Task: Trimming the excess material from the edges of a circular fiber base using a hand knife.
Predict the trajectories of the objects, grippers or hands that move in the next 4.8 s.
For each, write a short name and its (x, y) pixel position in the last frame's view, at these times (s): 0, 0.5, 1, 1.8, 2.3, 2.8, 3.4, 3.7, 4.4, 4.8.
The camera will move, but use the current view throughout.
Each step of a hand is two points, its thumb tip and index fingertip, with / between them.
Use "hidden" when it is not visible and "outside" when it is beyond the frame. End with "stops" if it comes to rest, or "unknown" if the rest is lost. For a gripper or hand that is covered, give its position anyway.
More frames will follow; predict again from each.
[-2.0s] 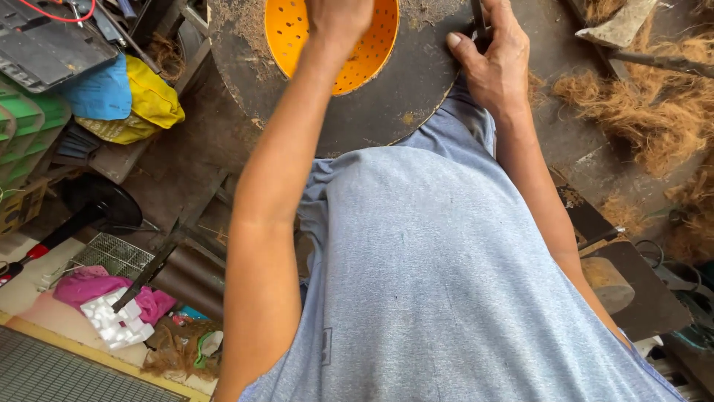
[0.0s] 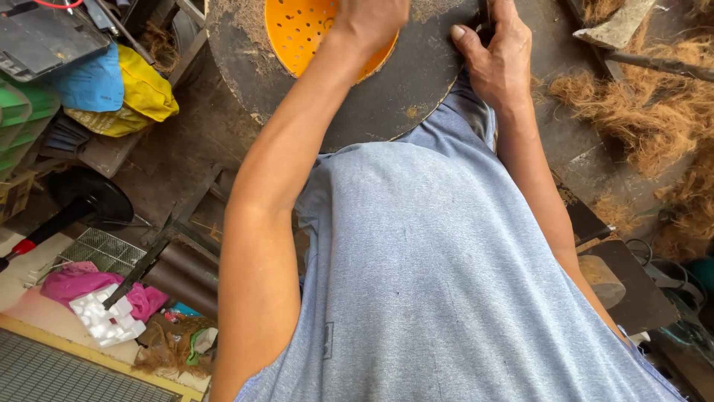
round dark disc with orange perforated bowl: (332, 20) (334, 18) (336, 20) (349, 23) (339, 27) (341, 26) (343, 28) (341, 28) (340, 34) (339, 38)
dark-bladed hand knife: (485, 20) outside (502, 2) (496, 12) (501, 13) (488, 38) (499, 20) (497, 19) (493, 23) (491, 31)
right hand: (458, 31)/(474, 7) outside outside outside (462, 39)/(476, 3) (466, 63)/(475, 58) (477, 39)/(480, 25) (475, 38)/(482, 30) (476, 38)/(475, 33) (474, 42)/(478, 40)

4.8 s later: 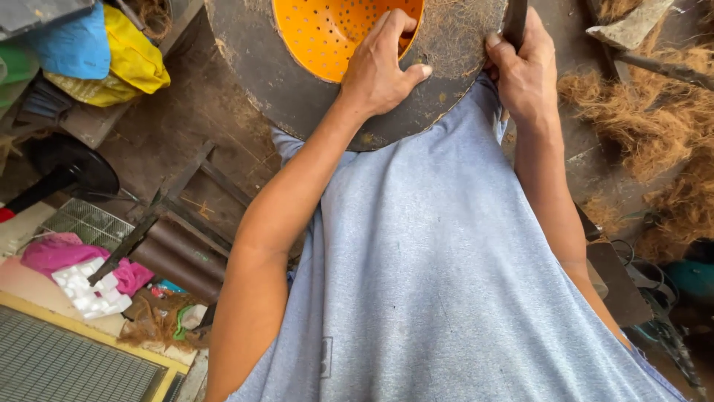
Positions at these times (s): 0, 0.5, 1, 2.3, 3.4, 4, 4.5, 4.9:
left hand: (429, 65)/(412, 35) (442, 33)/(407, 35) (444, 55)/(422, 12) (463, 75)/outside (469, 26)/outside (447, 33)/outside (431, 47)/outside (435, 23)/outside
right hand: (494, 35)/(499, 33) (494, 34)/(497, 33) (493, 32)/(499, 32) (493, 33)/(497, 40) (490, 28)/(494, 41) (488, 30)/(493, 43) (490, 37)/(494, 48) (492, 31)/(495, 51)

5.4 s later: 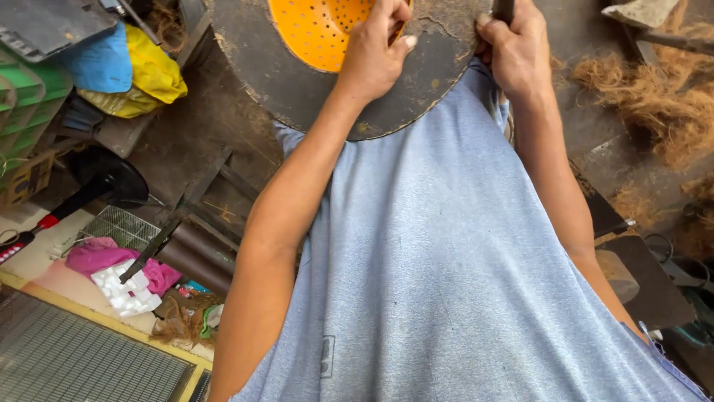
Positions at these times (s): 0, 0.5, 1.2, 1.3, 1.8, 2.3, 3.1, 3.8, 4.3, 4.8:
left hand: (413, 38)/(401, 23) (415, 33)/outside (419, 28)/outside (421, 29)/outside (419, 22)/outside (413, 14)/(399, 24) (408, 3)/outside (393, 18)/(405, 21) unknown

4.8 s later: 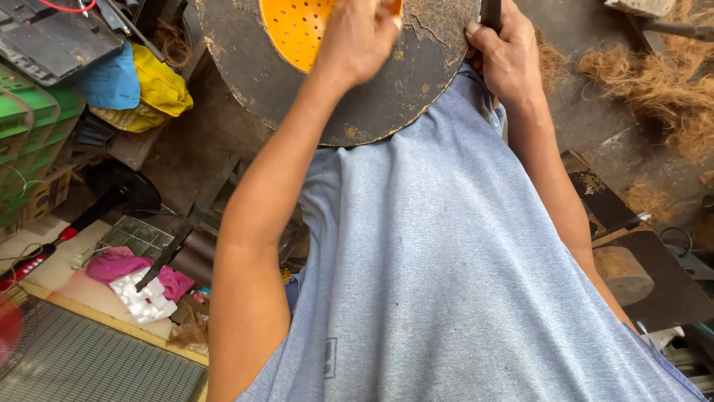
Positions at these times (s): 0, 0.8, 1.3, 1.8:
left hand: (403, 31)/(405, 20) (407, 2)/(391, 14) (406, 18)/outside (399, 1)/(387, 8)

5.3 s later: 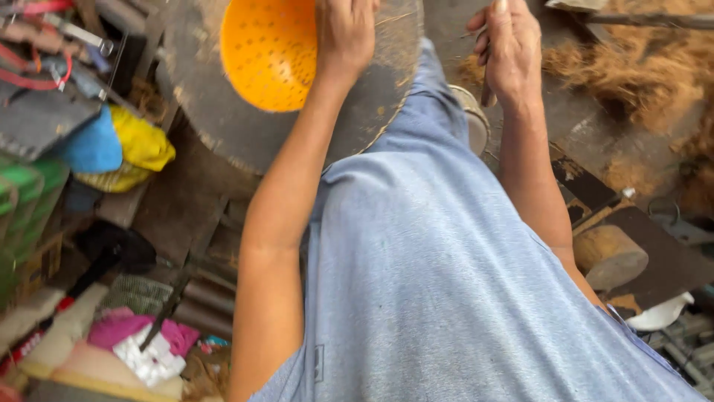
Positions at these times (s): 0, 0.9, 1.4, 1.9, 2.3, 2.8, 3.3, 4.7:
dark-bladed hand knife: (486, 69) (546, 58) hidden hidden hidden hidden hidden hidden
left hand: outside/(361, 7) (367, 57)/(347, 12) (376, 53)/(361, 44) (375, 40)/(357, 51) (370, 32)/(355, 48) (380, 50)/(353, 31) (381, 66)/(355, 41) (360, 29)/(354, 44)
right hand: outside/(476, 25) outside unknown

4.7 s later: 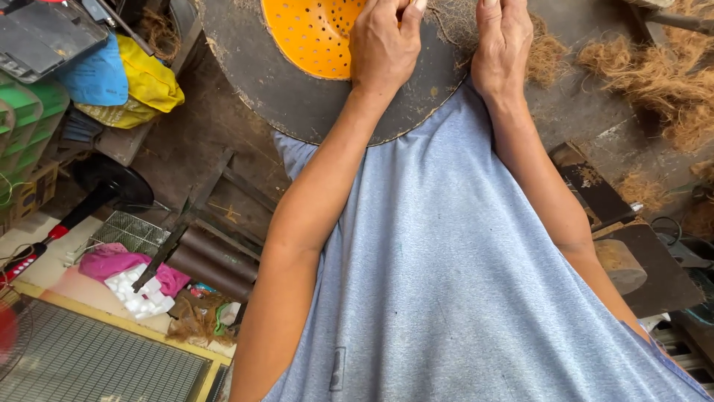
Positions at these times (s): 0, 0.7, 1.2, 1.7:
left hand: outside/(408, 15) (419, 10)/(400, 30) outside/(399, 26) outside/(387, 27)

